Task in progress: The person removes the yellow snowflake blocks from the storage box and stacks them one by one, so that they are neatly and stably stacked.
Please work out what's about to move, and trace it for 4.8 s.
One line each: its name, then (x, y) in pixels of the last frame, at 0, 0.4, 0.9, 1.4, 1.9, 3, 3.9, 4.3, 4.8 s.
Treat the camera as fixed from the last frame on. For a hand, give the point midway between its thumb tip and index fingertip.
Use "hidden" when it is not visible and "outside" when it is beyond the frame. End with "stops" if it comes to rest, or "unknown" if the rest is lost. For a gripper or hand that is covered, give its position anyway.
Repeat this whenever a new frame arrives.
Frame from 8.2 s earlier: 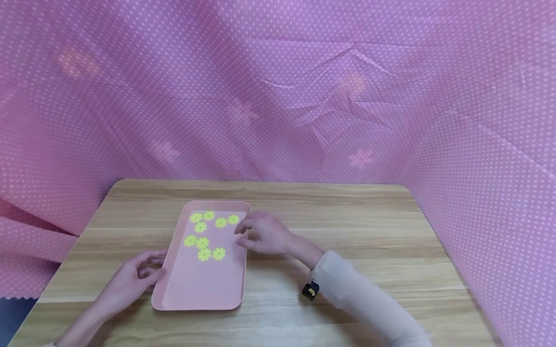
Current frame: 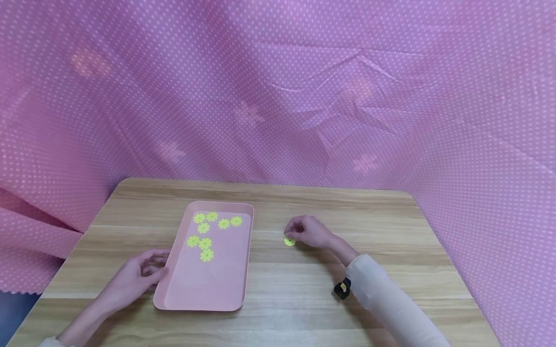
yellow snowflake block: (207, 255) (207, 255) (207, 255) (207, 255) (207, 255) (206, 238) (212, 245) (215, 249) (230, 251)
left hand: (168, 261) (169, 261) (168, 261) (168, 256) (171, 254) (171, 246) (171, 253) (167, 261) (167, 270)
right hand: (281, 236) (266, 232) (235, 234) (213, 241) (210, 245) (201, 245) (208, 247) (213, 251) (226, 250)

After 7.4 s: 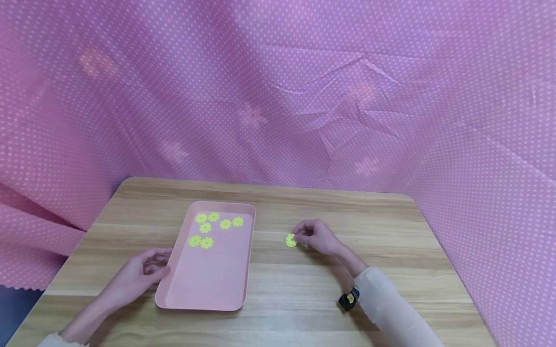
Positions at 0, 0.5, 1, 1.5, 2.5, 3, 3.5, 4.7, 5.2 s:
left hand: (170, 260) (170, 256) (170, 246) (170, 246) (168, 258) stops
right hand: (290, 237) (289, 235) (286, 231) (284, 229) (236, 233) (213, 239) (206, 237) (200, 241) (202, 240)

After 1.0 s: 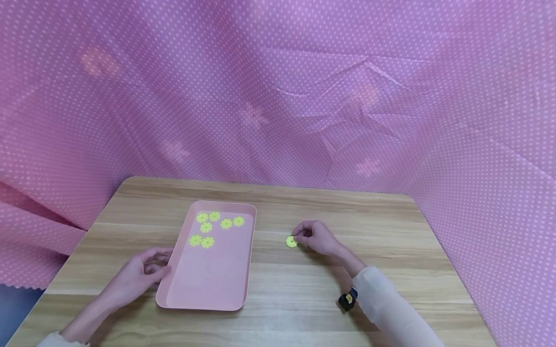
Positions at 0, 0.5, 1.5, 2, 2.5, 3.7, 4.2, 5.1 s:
yellow snowflake block: (208, 242) (208, 242) (208, 242) (208, 242) (208, 242) (208, 251) (210, 251) (223, 246)
left hand: (171, 259) (171, 260) (169, 273) stops
right hand: (290, 238) (288, 236) (240, 244) (216, 250) (209, 248) (202, 252) (204, 251) (219, 242)

